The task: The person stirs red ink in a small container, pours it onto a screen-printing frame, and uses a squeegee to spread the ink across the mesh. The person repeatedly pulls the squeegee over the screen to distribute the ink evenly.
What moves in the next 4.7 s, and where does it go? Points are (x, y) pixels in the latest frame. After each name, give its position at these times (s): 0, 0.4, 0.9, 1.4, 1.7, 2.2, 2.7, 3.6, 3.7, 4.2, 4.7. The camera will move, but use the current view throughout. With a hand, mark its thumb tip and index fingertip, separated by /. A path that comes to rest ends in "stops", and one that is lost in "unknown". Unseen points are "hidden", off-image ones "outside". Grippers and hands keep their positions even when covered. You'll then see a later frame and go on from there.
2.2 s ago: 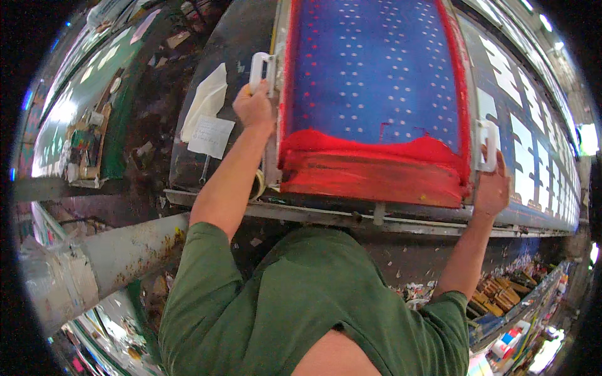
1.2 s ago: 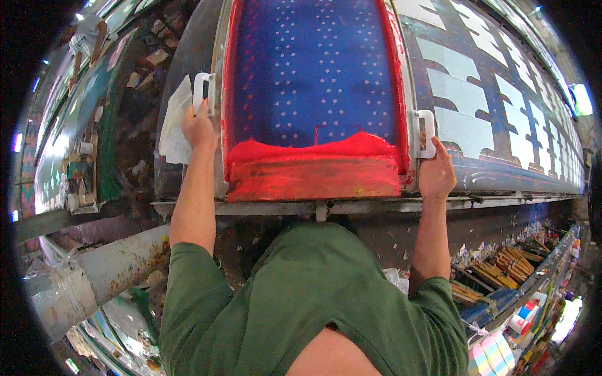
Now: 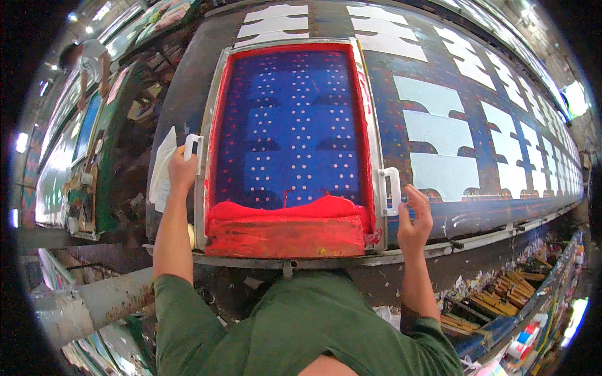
ink-stained wooden squeegee: (285, 238) (285, 238) (285, 238) (285, 238) (285, 238) (267, 240) (254, 238) (258, 241) (258, 239) (260, 217) (274, 120)
left hand: (192, 151)/(187, 147) (192, 139)/(187, 146) (195, 140)/(189, 146) (195, 141)/(190, 147) (196, 141)/(191, 148) (200, 142)/(198, 142) (202, 150)/(196, 143) (204, 149)/(199, 143) (203, 150)/(199, 144) (194, 152)/(196, 148) (192, 157)/(192, 153)
right hand: (401, 204)/(407, 187) (332, 245)/(326, 229) (325, 147)/(340, 120) (333, 139)/(339, 123) (333, 145)/(341, 130) (315, 261)/(307, 244) (303, 241)/(284, 226) (310, 240)/(294, 226) (309, 241)/(294, 227) (302, 225)/(290, 210) (304, 126)/(292, 117)

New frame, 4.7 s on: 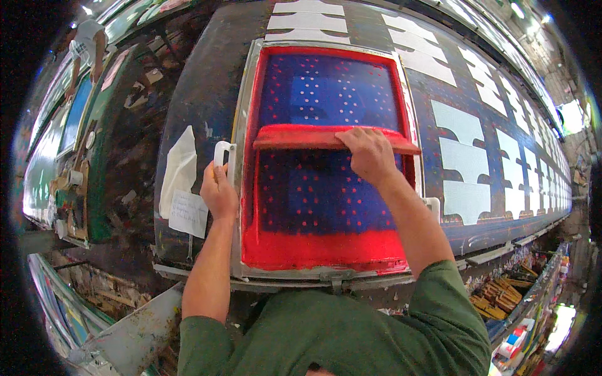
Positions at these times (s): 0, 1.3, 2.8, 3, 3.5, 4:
screen-printing frame with blue mesh: (329, 150) (326, 148) (333, 156) (331, 160) (328, 153) (342, 161)
ink-stained wooden squeegee: (337, 141) (336, 66) (342, 229) (338, 235) (324, 247) (437, 247)
left hand: (217, 166)/(215, 159) (216, 169)/(213, 163) (221, 154)/(218, 147) (221, 152)/(218, 146) (218, 153)/(211, 153) (210, 156)/(203, 158)
right hand: (354, 146)/(341, 134) (351, 68)/(338, 60) (359, 248)/(344, 237) (355, 261)/(342, 245) (354, 282)/(339, 267) (426, 229)/(434, 209)

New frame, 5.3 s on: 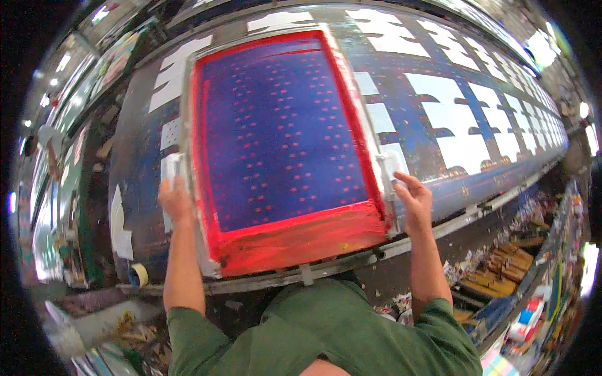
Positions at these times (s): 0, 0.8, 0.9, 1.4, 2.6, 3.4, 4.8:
screen-printing frame with blue mesh: (282, 141) (330, 145) (331, 144) (330, 146) (323, 142) (328, 136) (331, 150)
ink-stained wooden squeegee: (303, 244) (303, 244) (303, 244) (350, 234) (358, 216) (346, 159) (320, 81)
left hand: (177, 176)/(174, 178) (236, 174)/(233, 175) (236, 172)/(232, 174) (239, 170)/(234, 172) (250, 168)/(242, 164) (242, 176)/(235, 171) (237, 177)/(230, 175)
right hand: (396, 188)/(396, 174) (446, 183)/(443, 173) (446, 183)/(443, 172) (397, 233)/(394, 219) (382, 217)/(366, 208) (358, 162)/(342, 152) (328, 85)/(320, 79)

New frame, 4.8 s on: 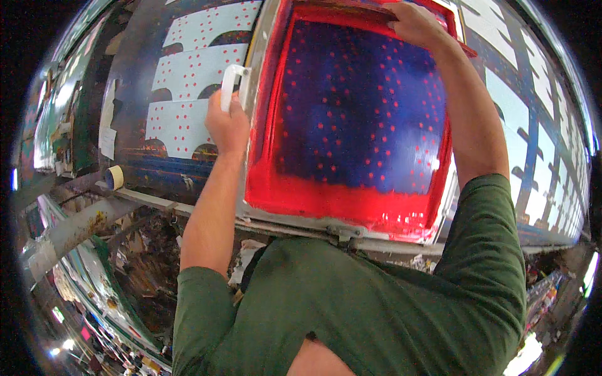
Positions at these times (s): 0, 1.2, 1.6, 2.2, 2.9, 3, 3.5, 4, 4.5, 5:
screen-printing frame with blue mesh: (359, 102) (365, 95) (356, 90) (375, 104) (401, 106) (418, 105) (490, 142) (502, 155) (499, 159) (486, 149)
ink-stained wooden squeegee: (384, 19) (348, 193) (333, 197) (345, 199) (345, 199) (345, 199) (345, 199) (345, 199) (345, 199) (448, 214)
left hand: (234, 95)/(228, 91) (238, 81)/(231, 74) (226, 80)/(220, 79) (228, 85)/(220, 86) (229, 76)/(223, 75) (241, 71)/(234, 69) (385, 96)/(375, 87) (425, 119)/(417, 111) stops
right hand: (391, 28)/(384, 17) (355, 223)/(337, 202) (352, 237)/(337, 220) (450, 205)/(465, 187) (474, 215)/(481, 197) (484, 215)/(490, 198) (512, 217)/(516, 207) (521, 221)/(523, 211) (517, 224)/(524, 214) (482, 246)/(485, 237)

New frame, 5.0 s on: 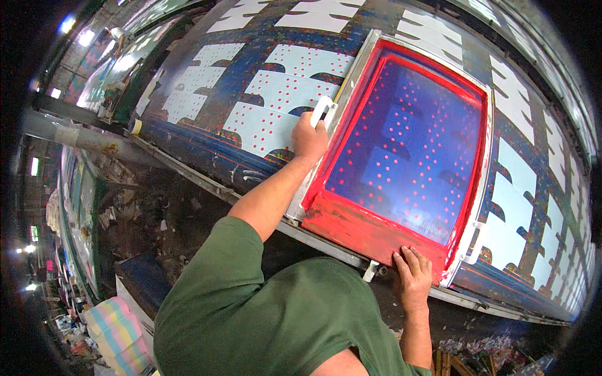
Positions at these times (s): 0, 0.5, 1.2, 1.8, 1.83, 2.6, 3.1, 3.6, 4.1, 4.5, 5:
screen-printing frame with blue mesh: (406, 155) (409, 151) (410, 153) (410, 150) (411, 148) (410, 145) (409, 152) (412, 156) (414, 157) (409, 151) (419, 162)
ink-stained wooden squeegee: (372, 237) (385, 227) (395, 214) (432, 96) (434, 92) (440, 71) (430, 122) (392, 215) (382, 246) (403, 265) (528, 299)
left hand: (321, 121)/(315, 116) (328, 124)/(322, 114) (324, 120)/(320, 111) (314, 125)/(309, 115) (313, 125)/(308, 115) (313, 125)/(307, 117) (317, 120)/(312, 112) (324, 117)/(320, 108) (322, 114)/(320, 103) (313, 110)/(308, 103) (307, 110)/(299, 106)
right hand: (398, 268)/(398, 254) (399, 239)/(394, 224) (405, 226)/(401, 208) (442, 108)/(433, 92) (442, 104)/(434, 88) (447, 79)/(443, 69) (439, 130)/(434, 120) (409, 220)/(404, 207) (394, 256)/(387, 229) (380, 261)/(378, 240) (464, 257)/(482, 242)

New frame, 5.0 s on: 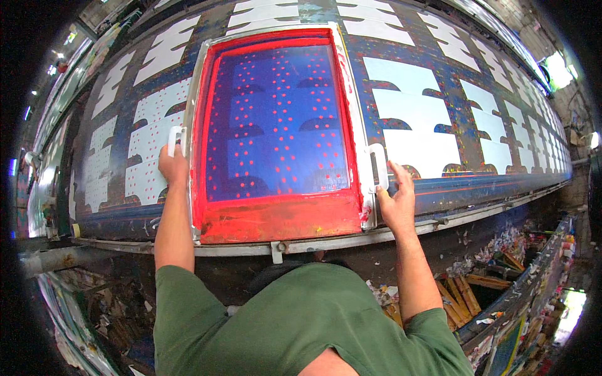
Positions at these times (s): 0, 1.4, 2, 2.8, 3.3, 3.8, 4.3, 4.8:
screen-printing frame with blue mesh: (277, 130) (401, 116) (415, 122) (407, 120) (406, 116) (408, 116) (401, 120) (399, 117)
ink-stained wooden squeegee: (282, 221) (282, 221) (282, 221) (421, 201) (434, 192) (429, 181) (392, 85) (381, 46)
left hand: (176, 144)/(171, 144) (281, 124)/(273, 121) (315, 124)/(306, 119) (327, 127)/(316, 120) (335, 125)/(322, 115) (328, 128)/(318, 119) (320, 133)/(311, 125) (320, 135)/(310, 129)
right hand: (380, 188)/(390, 163) (470, 172)/(469, 162) (480, 175)/(479, 166) (448, 211)/(445, 202) (447, 193)/(436, 182) (441, 188)/(430, 175) (410, 86)/(401, 78) (397, 49)/(387, 41)

